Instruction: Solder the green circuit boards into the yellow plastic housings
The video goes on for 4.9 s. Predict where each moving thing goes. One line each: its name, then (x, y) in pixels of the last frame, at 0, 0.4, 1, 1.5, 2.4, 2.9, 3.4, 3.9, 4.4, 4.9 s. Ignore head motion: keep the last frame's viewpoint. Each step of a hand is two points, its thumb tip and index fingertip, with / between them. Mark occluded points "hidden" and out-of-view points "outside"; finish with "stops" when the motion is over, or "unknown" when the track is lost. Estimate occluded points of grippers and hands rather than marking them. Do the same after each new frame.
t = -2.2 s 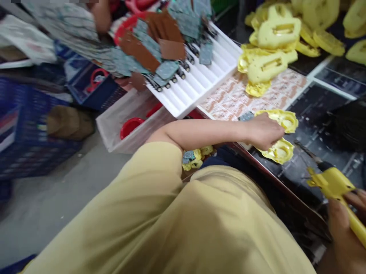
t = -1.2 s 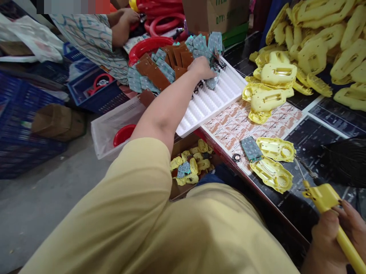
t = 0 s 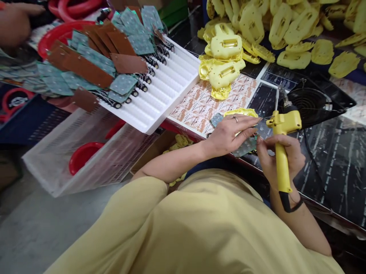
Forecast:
yellow soldering gun: (283, 131) (301, 128) (282, 131) (274, 127) (272, 120) (300, 150) (284, 150) (291, 151) (284, 148) (286, 148)
yellow plastic housing: (241, 114) (241, 114) (241, 114) (241, 114) (248, 126) stops
green circuit board: (246, 145) (254, 137) (246, 142) (241, 136) (225, 121) (221, 111) stops
left hand: (258, 133)/(264, 126) (245, 126)/(243, 129) (277, 120)/(265, 123) (272, 116)/(256, 121) (246, 116)/(247, 118) (239, 122)/(243, 124) stops
right hand: (257, 138)/(263, 142) (270, 134)/(280, 140) (257, 136)/(261, 140) (248, 134)/(255, 136) (256, 133)/(257, 127) (292, 155)/(309, 141) (273, 153)/(281, 154) (280, 156)/(288, 154) (273, 152)/(281, 154) (272, 153)/(282, 152)

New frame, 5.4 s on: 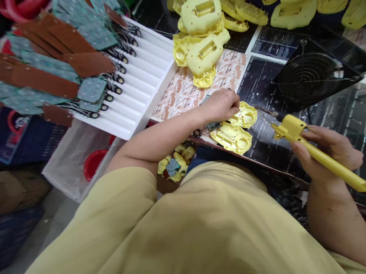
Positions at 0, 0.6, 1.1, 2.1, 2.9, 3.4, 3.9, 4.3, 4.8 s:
yellow soldering gun: (300, 135) (288, 146) (272, 146) (290, 136) (290, 140) (272, 126) (254, 113) (299, 88) (319, 117)
yellow plastic housing: (206, 52) (206, 52) (206, 52) (206, 52) (206, 52) (230, 99) (237, 115) (257, 102) (267, 143)
yellow plastic housing: hidden hidden hidden hidden hidden (229, 117) (230, 140) (243, 132) (238, 111)
yellow plastic housing: hidden hidden hidden hidden hidden (216, 118) (222, 129) (228, 118) (217, 100)
left hand: (232, 109)/(235, 111) (232, 111)/(235, 111) (231, 112)/(232, 116) (232, 121)/(241, 102) (196, 121)/(203, 89) (230, 104)/(219, 95) (217, 138)/(230, 125) (232, 135)/(239, 132) (223, 108)/(221, 107)
right hand: (281, 143)/(300, 129) (273, 150)/(292, 137) (258, 149)/(269, 153) (279, 138)/(291, 130) (277, 144)/(290, 138) unknown

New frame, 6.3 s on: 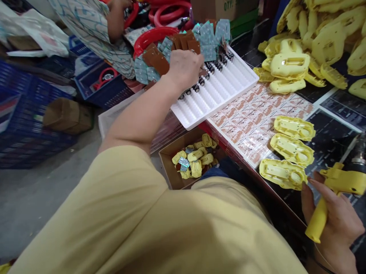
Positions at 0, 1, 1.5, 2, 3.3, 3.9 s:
yellow soldering gun: (333, 186) (318, 186) (320, 186) (316, 186) (322, 213) (334, 215)
yellow plastic housing: (283, 174) (281, 172) (281, 172) (278, 169) (274, 165) (274, 165)
green circuit board with brown back: (192, 67) (247, 141) (250, 143) (253, 148) (240, 143) (239, 142)
left hand: (208, 70)/(203, 72) (242, 135)/(240, 132) (253, 134)/(252, 136) (266, 144)/(266, 146) (268, 156)/(264, 158) (266, 155)/(264, 158)
right hand: (300, 182)/(310, 172) (285, 190)/(293, 181) (288, 188)/(296, 182) (285, 184)/(290, 179) (304, 210)/(319, 218) (313, 212)/(338, 212)

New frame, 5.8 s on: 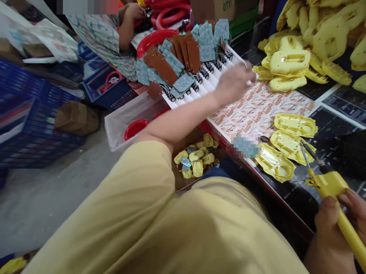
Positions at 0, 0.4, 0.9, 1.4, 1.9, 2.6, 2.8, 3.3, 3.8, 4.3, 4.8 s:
yellow soldering gun: (335, 194) (337, 193) (335, 193) (333, 193) (336, 194) (324, 154) (354, 182) (330, 210) (348, 214) (351, 215) (343, 205)
yellow plastic housing: (292, 148) (292, 148) (292, 148) (292, 148) (292, 148) (293, 152) (295, 156) stops
green circuit board with brown back: (222, 49) (222, 49) (235, 50) (244, 54) (243, 47) (256, 140) hidden hidden hidden hidden hidden
left hand: (245, 86)/(252, 84) (218, 48)/(218, 45) (237, 44)/(238, 44) (247, 59)/(248, 54) (249, 12)/(236, 26) (281, 142)/(286, 146) (279, 146)/(283, 151) (278, 149)/(280, 152) stops
right hand: (316, 197)/(347, 192) (321, 196)/(346, 194) (324, 194)/(350, 192) (323, 194)/(348, 193) (321, 192)/(355, 192) (298, 158)/(298, 153) (313, 184)/(318, 175) (318, 207)/(329, 207) (323, 206)/(334, 216) (331, 208)/(349, 211) (325, 202)/(341, 204)

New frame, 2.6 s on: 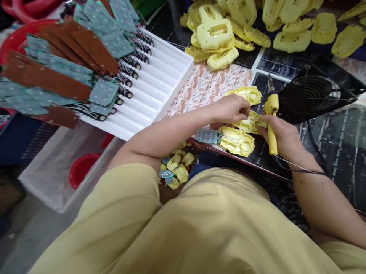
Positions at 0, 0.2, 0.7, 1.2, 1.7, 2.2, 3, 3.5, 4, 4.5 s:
yellow soldering gun: (272, 114) (296, 129) (289, 157) (299, 156) (301, 155) (295, 150) (304, 146) (300, 137) (290, 99) (259, 92)
yellow plastic housing: (246, 95) (246, 95) (246, 95) (246, 95) (246, 95) (246, 95) (246, 95) (246, 95) (246, 95) (243, 102)
green circuit board: hidden hidden hidden hidden hidden (119, 45) (119, 45) (119, 45) (122, 34) (157, 41)
left hand: (239, 117)/(244, 120) (239, 122)/(244, 124) (239, 124)/(242, 126) (241, 123)/(243, 125) (240, 122)/(242, 124) (241, 123)/(242, 125) (241, 123)/(245, 124) (240, 99)/(242, 101) (133, 26)/(131, 28) outside/(154, 10)
right hand: (256, 126)/(255, 121) (272, 143)/(273, 134) (281, 160)/(287, 156) (284, 158)/(292, 162) (288, 156)/(299, 153) (284, 153)/(293, 150) (292, 150)/(304, 147) (289, 141)/(313, 133) (269, 114)/(269, 108) (244, 105)/(247, 101)

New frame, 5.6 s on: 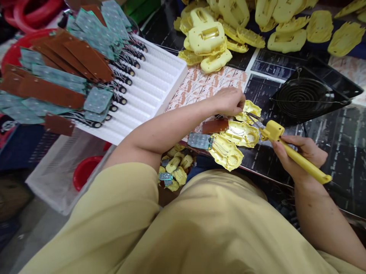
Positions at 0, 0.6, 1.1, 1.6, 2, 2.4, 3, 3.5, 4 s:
yellow soldering gun: (280, 139) (289, 137) (289, 136) (292, 137) (288, 131) (280, 133) (287, 133) (293, 138) (309, 140)
green circuit board: (220, 115) (221, 114) (216, 113) (216, 107) (220, 115) (221, 116) (220, 115) (220, 115) (217, 104)
left hand: (235, 111)/(240, 112) (234, 111)/(240, 110) (235, 112)/(242, 106) (233, 97)/(238, 96) (238, 104)/(244, 104) (238, 105)/(245, 105) (238, 105)/(245, 106) (239, 106)/(244, 107) (244, 139)/(254, 118)
right hand: (270, 142)/(279, 138) (278, 142)/(286, 142) (282, 139)/(289, 138) (283, 139)/(292, 136) (277, 135)/(291, 122) (273, 135)/(279, 134) (281, 136)/(287, 136) (282, 143)/(298, 130) (302, 145)/(319, 136)

